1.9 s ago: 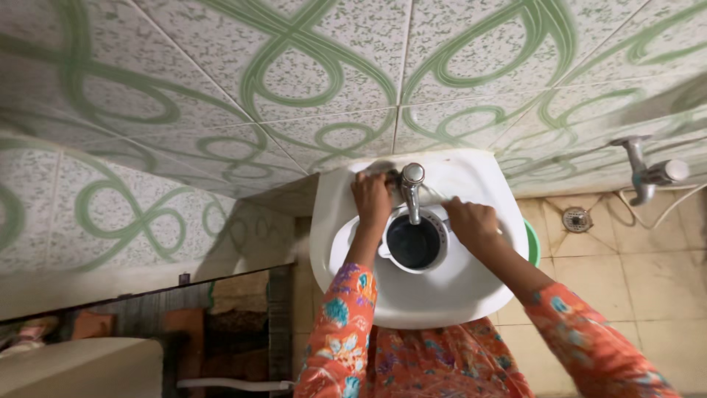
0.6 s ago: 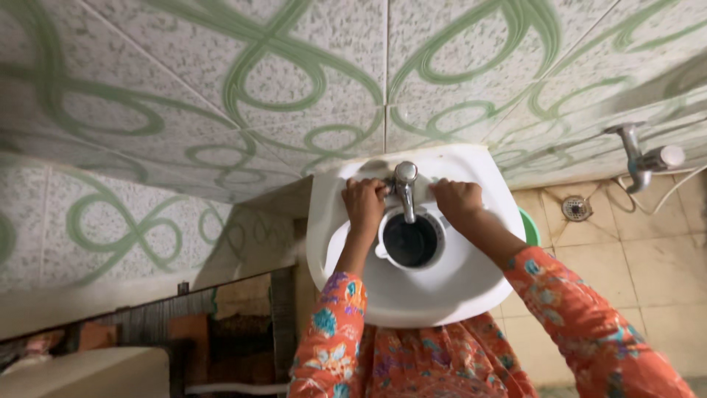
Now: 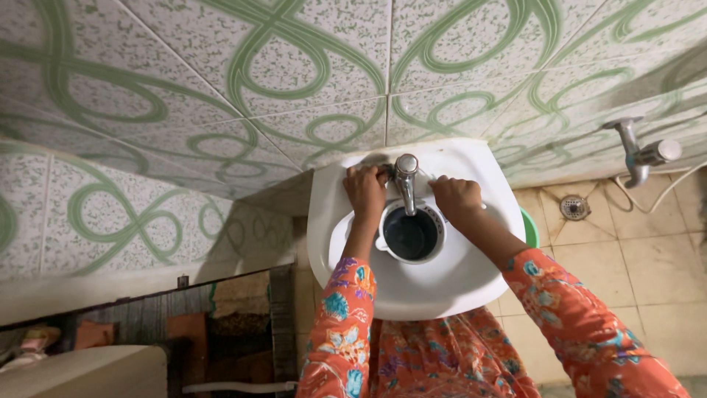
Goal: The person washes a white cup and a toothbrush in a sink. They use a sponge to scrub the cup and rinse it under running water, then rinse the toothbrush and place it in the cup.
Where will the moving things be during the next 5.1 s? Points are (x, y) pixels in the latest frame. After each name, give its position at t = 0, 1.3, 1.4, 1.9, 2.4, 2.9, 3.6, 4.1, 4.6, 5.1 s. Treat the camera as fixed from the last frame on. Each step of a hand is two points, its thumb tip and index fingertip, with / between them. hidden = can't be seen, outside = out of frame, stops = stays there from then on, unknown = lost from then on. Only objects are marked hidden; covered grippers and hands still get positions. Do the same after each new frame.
teal and white toothbrush: (431, 180) (442, 197) (435, 197) (433, 198) (433, 207) (449, 198) (463, 173) (451, 162) stops
dark green scrub sponge: (387, 171) (393, 187) (389, 182) (390, 188) (391, 191) (393, 188) (381, 185) (360, 176) (364, 167) (371, 165)
left hand: (385, 173)/(380, 172) (391, 191)/(388, 191) (385, 183)/(382, 184) (389, 189)/(385, 189) (391, 195)/(387, 195) (392, 194)/(388, 192) (379, 188)/(377, 185) (365, 185)/(359, 174) (366, 176)/(363, 174) (373, 174)/(370, 173)
right hand: (433, 187)/(445, 194) (447, 209)/(460, 213) (442, 204)/(457, 212) (439, 207)/(456, 215) (435, 212)/(450, 225) (454, 210)/(471, 219) (478, 184)/(487, 178) (481, 177)/(460, 163) stops

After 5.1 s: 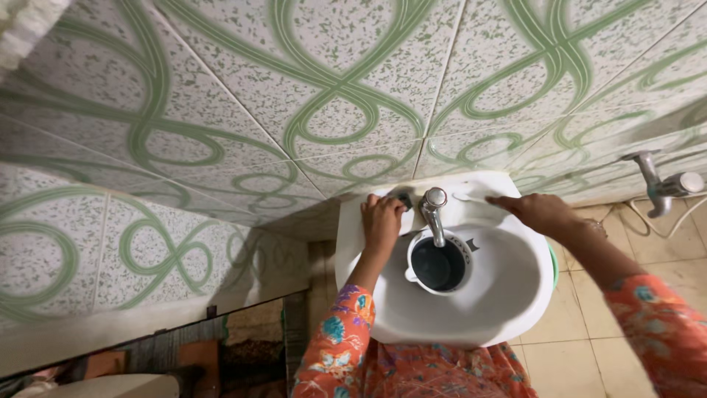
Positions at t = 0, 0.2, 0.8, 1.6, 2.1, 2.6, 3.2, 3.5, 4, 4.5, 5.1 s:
teal and white toothbrush: (477, 199) (444, 198) (480, 194) (467, 201) (466, 197) (463, 200) (482, 194) (462, 206) (497, 229) (510, 249) (514, 248)
dark green scrub sponge: (402, 200) (410, 201) (418, 196) (424, 205) (422, 199) (420, 198) (394, 199) (420, 200) (422, 198) (428, 199) (421, 207)
left hand: (404, 209)/(401, 208) (405, 203)/(406, 198) (416, 202)/(414, 200) (420, 205)/(418, 202) (413, 200)/(414, 193) (417, 202)/(419, 200) (391, 203)/(391, 205) (417, 203)/(419, 201) (418, 202)/(417, 200) (423, 200)/(423, 197) (422, 215)/(417, 214)
right hand: (514, 208)/(488, 198) (479, 207)/(451, 198) (494, 201)/(494, 196) (481, 208)/(482, 203) (477, 203)/(483, 197) (471, 203)/(478, 198) (492, 202)/(499, 198) (475, 210)/(479, 206) (505, 240)/(503, 226) (522, 264)/(521, 251) (522, 261)/(522, 248)

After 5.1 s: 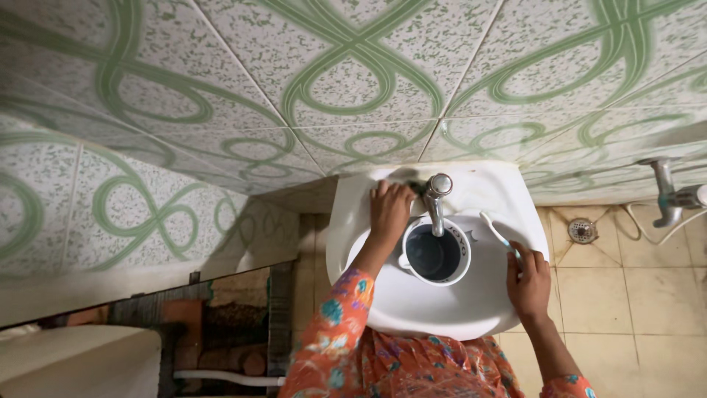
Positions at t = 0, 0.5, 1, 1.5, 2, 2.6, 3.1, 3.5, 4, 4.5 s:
teal and white toothbrush: (504, 241) (504, 243) (439, 240) (409, 222) (389, 222) (404, 216) (405, 205) stops
dark green scrub sponge: (415, 188) (413, 190) (390, 203) (388, 206) (372, 207) (389, 206) (392, 195) stops
left hand: (415, 196)/(410, 195) (413, 198)/(408, 197) (392, 213)/(386, 206) (389, 212)/(384, 207) (376, 216)/(369, 215) (390, 210)/(384, 209) (394, 200)/(389, 199) stops
right hand: (510, 255)/(512, 242) (509, 257)/(512, 243) (449, 256)/(447, 254) (428, 252)/(415, 223) (415, 259)/(404, 223) (421, 259)/(412, 219) (420, 246)/(411, 208) (420, 250)/(413, 213) (414, 245)/(409, 210) (424, 243)/(410, 208)

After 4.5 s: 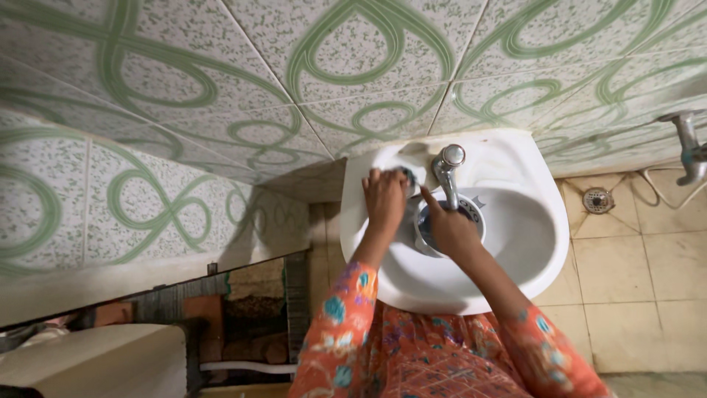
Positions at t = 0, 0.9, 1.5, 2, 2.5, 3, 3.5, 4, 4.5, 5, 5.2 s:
teal and white toothbrush: (421, 185) (509, 224) (507, 222) (508, 223) (513, 221) (514, 219) (512, 220) (510, 238) (502, 246) stops
dark green scrub sponge: (407, 177) (419, 177) (405, 187) (397, 192) (403, 191) (401, 189) (406, 197) (405, 192) (397, 188) (390, 188) (422, 175)
left hand: (408, 181)/(403, 182) (420, 185)/(415, 185) (408, 192)/(404, 191) (398, 195)/(396, 194) (401, 196)/(399, 197) (401, 194)/(397, 194) (402, 200)/(401, 200) (402, 196)/(401, 196) (398, 192)/(397, 189) (377, 196)/(381, 176) (376, 196)/(381, 175)
right hand: (442, 220)/(426, 186) (515, 243)/(514, 228) (511, 241)/(512, 225) (513, 242)/(513, 226) (516, 241)/(516, 225) (518, 243)/(518, 227) (517, 245)/(516, 228) (520, 241)/(518, 226) (411, 193)/(404, 182) (406, 198)/(396, 185) (430, 189)/(426, 182)

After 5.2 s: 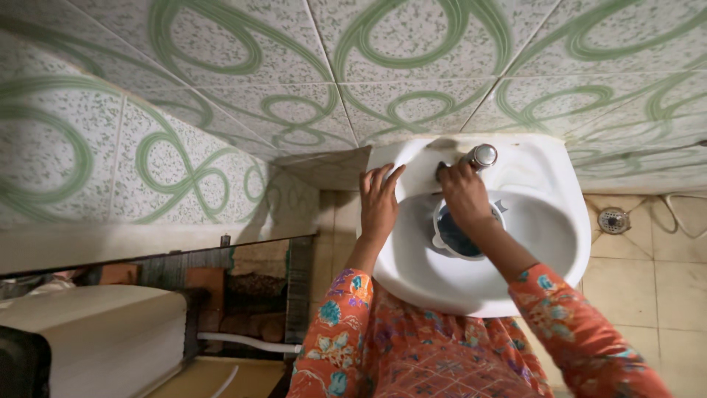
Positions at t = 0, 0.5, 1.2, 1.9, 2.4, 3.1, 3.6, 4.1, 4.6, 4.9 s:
dark green scrub sponge: (442, 171) (438, 173) (412, 162) (407, 163) (409, 162) (422, 157) (413, 179) (423, 187) (433, 180) (434, 180)
left hand: (394, 187)/(402, 166) (393, 190)/(404, 164) (392, 189)/(397, 161) (392, 184)/(397, 160) (389, 185)/(392, 161) stops
right hand: (448, 186)/(445, 179) (443, 185)/(437, 180) (414, 179)/(405, 164) (405, 167)/(411, 169) (405, 163)/(418, 167) (428, 164)/(427, 161) (426, 189)/(415, 182) (438, 201)/(425, 190) (445, 185)/(434, 180) (443, 202)/(438, 179)

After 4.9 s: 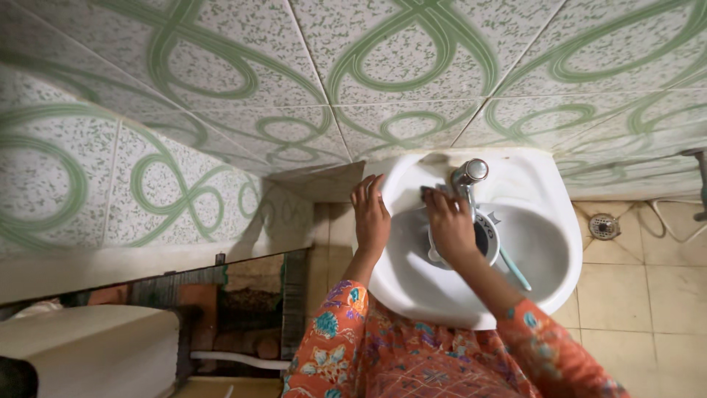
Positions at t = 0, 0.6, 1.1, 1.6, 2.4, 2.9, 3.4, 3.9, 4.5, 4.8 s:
dark green scrub sponge: (426, 193) (433, 192) (429, 182) (431, 170) (434, 168) (433, 175) (426, 185) (431, 199) (420, 199) (429, 195)
left hand: (380, 196)/(382, 175) (382, 197)/(385, 177) (386, 197)/(391, 176) (393, 200)/(401, 178) (392, 199)/(399, 178) (393, 199)/(400, 177) (392, 196)/(398, 175) (430, 214)/(428, 193) (424, 213)/(419, 190) (421, 209)/(429, 192)
right hand: (436, 215)/(431, 192) (433, 217)/(437, 192) (427, 209)/(429, 182) (422, 191)/(431, 166) (406, 193)/(437, 163) (406, 203)/(432, 170) (402, 215)/(426, 183) (489, 277)/(482, 260) (524, 285)/(522, 273) (525, 286)/(522, 273)

